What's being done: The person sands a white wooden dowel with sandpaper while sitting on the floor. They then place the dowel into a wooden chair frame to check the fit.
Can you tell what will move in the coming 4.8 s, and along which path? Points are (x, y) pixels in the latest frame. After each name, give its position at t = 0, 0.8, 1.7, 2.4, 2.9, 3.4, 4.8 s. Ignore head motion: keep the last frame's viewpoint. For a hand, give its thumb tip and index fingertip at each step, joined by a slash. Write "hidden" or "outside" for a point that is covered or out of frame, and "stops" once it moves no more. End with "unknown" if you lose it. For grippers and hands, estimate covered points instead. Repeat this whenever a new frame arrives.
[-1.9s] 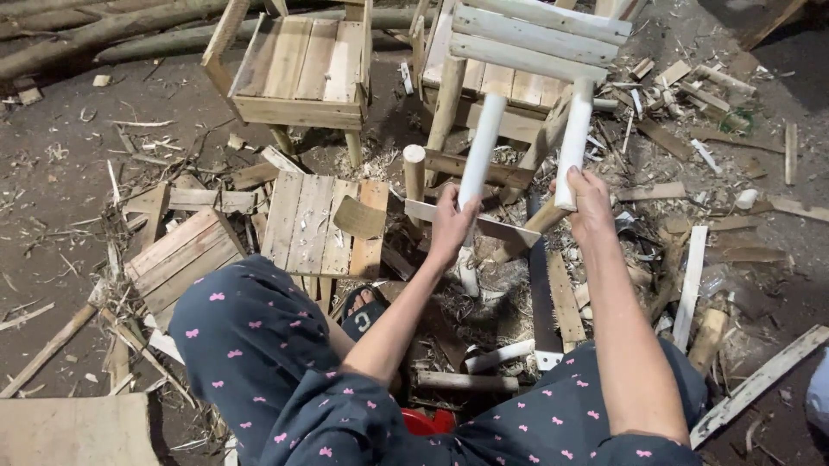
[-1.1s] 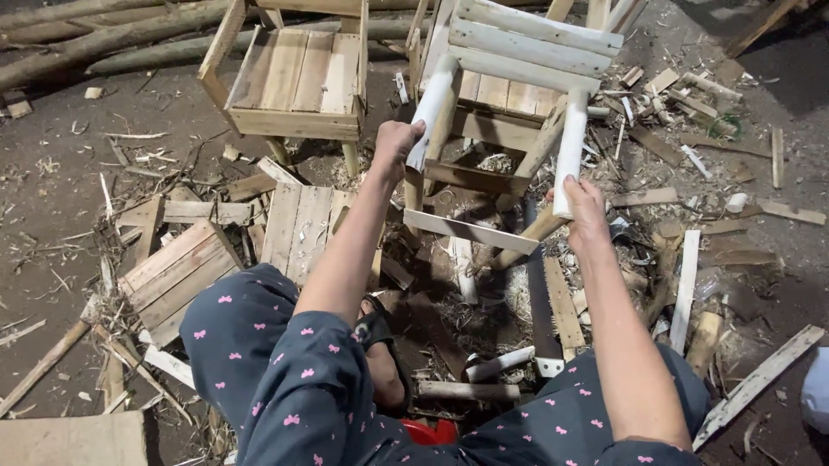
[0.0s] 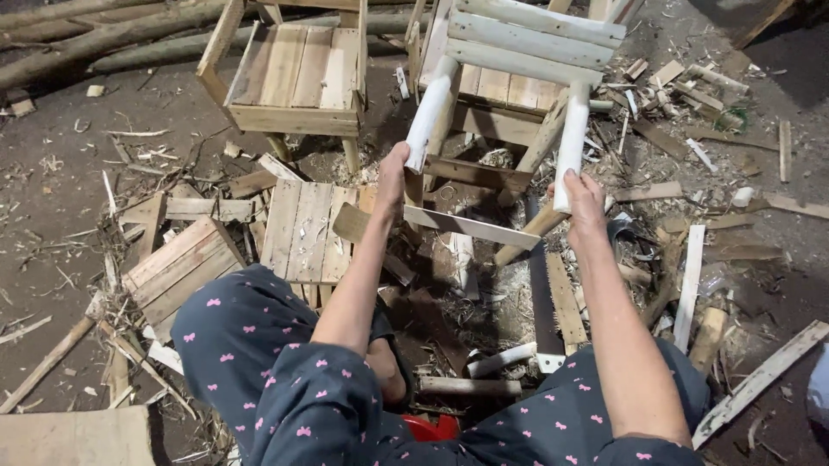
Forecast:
white split wooden dowel: (430, 114) (433, 112) (436, 114) (437, 115) (434, 113) (436, 115) (436, 70)
white split wooden dowel: (571, 146) (574, 148) (576, 149) (578, 146) (578, 145) (575, 152) (638, 88)
wooden chair frame with round posts: (477, 197) (479, 198) (481, 202) (481, 200) (481, 200) (486, 203) (483, 166)
left hand: (408, 147)/(419, 144) (409, 146)/(420, 147) (411, 144)/(417, 144) (413, 136)/(422, 148) (417, 141)/(423, 147) (416, 143)/(420, 149) (447, 149)/(439, 138)
right hand: (570, 169)/(564, 172) (572, 170)/(566, 173) (575, 167)/(569, 171) (576, 165)/(569, 171) (576, 165)/(570, 169) (577, 168)/(571, 172) (587, 141)/(590, 130)

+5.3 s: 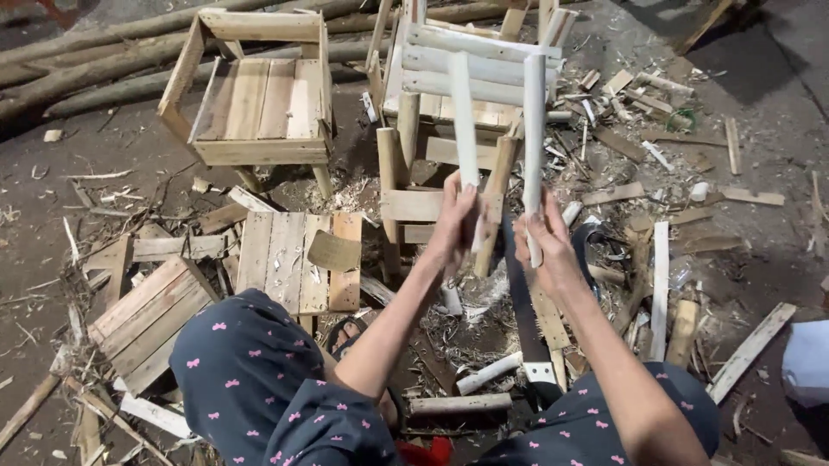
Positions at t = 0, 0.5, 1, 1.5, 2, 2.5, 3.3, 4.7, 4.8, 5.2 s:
white split wooden dowel: (466, 145) (502, 171) (504, 164) (499, 172) (498, 183) (500, 243) (466, 234) (413, 243) (419, 238) (471, 232)
white split wooden dowel: (532, 158) (524, 176) (523, 170) (529, 174) (517, 174) (510, 237) (473, 225) (416, 238) (422, 233) (476, 224)
small slatted wooden stool: (299, 261) (299, 261) (299, 261) (299, 261) (299, 261) (299, 261) (299, 261) (299, 261) (299, 261) (302, 242)
left hand: (479, 188)/(474, 169) (520, 201)/(513, 177) (522, 204)/(519, 187) (521, 200)/(517, 185) (540, 216)/(506, 199) (467, 213)/(491, 169) (380, 176)/(401, 158) (360, 205)/(366, 196) (364, 193)/(371, 189) (270, 216)/(246, 228)
right hand: (532, 211)/(538, 183) (530, 233)/(542, 199) (533, 232)/(540, 201) (542, 229)/(549, 207) (534, 262)/(537, 229) (521, 285)/(528, 254) (551, 286)/(543, 250) (439, 283)/(446, 266) (441, 278)/(449, 263) (500, 268)/(509, 249)

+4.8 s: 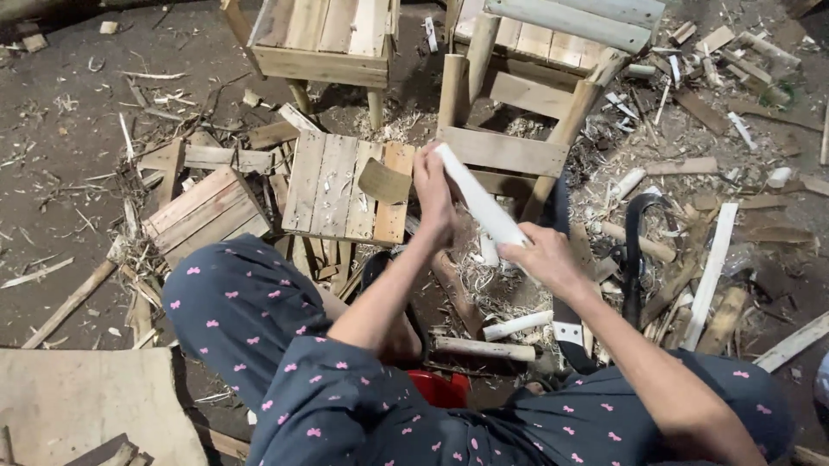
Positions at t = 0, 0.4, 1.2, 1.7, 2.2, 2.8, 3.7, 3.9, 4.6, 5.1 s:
white split wooden dowel: (479, 205) (538, 206) (631, 189) (645, 199) (612, 215) (601, 222) (557, 234) (526, 244) (498, 243) (496, 241)
white split wooden dowel: (483, 199) (546, 197) (646, 186) (662, 197) (622, 211) (608, 219) (563, 229) (530, 235) (501, 233) (499, 231)
small slatted wooden stool: (347, 188) (347, 189) (385, 205) (504, 277) (512, 262) (515, 253) stops
brown sandpaper piece: (383, 181) (383, 181) (425, 192) (540, 272) (548, 255) (558, 270) (396, 182) (400, 185) (416, 198) (416, 198)
left hand: (426, 146)/(433, 142) (317, 156)/(290, 166) (345, 189)/(325, 200) (458, 253)/(444, 258) (467, 236)/(453, 238) (519, 242)/(503, 222) (390, 196)/(368, 188) (406, 181)/(384, 175) (456, 218)/(447, 209) (442, 217)/(446, 224)
right hand: (498, 251)/(506, 236) (565, 250)/(578, 231) (637, 255)/(654, 246) (649, 263)/(666, 256) (630, 270)/(643, 256) (608, 275)/(623, 261) (572, 278)/(583, 262) (560, 275)/(567, 251) (529, 262)/(534, 241) (528, 260)/(533, 239)

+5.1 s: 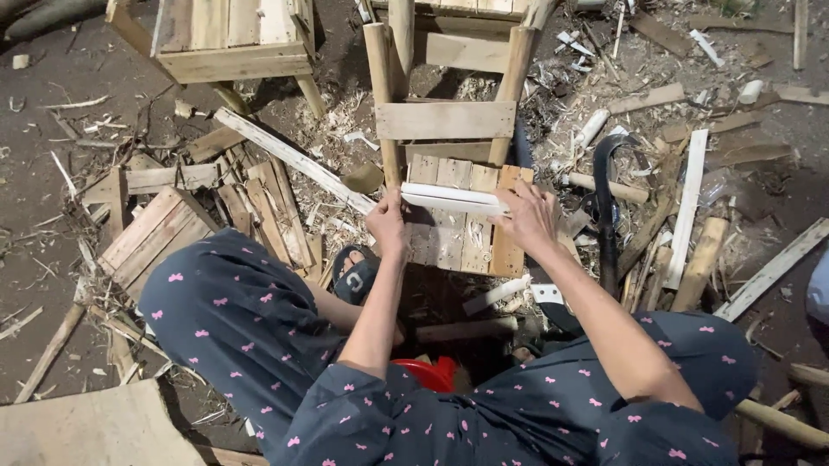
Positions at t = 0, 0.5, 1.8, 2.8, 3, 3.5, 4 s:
white split wooden dowel: (456, 205) (456, 203) (470, 199) (474, 197) stops
white split wooden dowel: (457, 194) (457, 193) (472, 179) (474, 192) stops
left hand: (395, 191)/(401, 198) (405, 184)/(403, 183) (405, 182)/(397, 180) (405, 174)/(405, 167) (411, 182)/(406, 168) (410, 177)/(408, 175) (412, 177)/(410, 175)
right hand: (493, 218)/(495, 195) (493, 213)/(491, 193) (529, 212)/(529, 194) (534, 196)/(535, 188) (534, 195)/(535, 187) (536, 191)/(536, 182) (537, 189)/(537, 180)

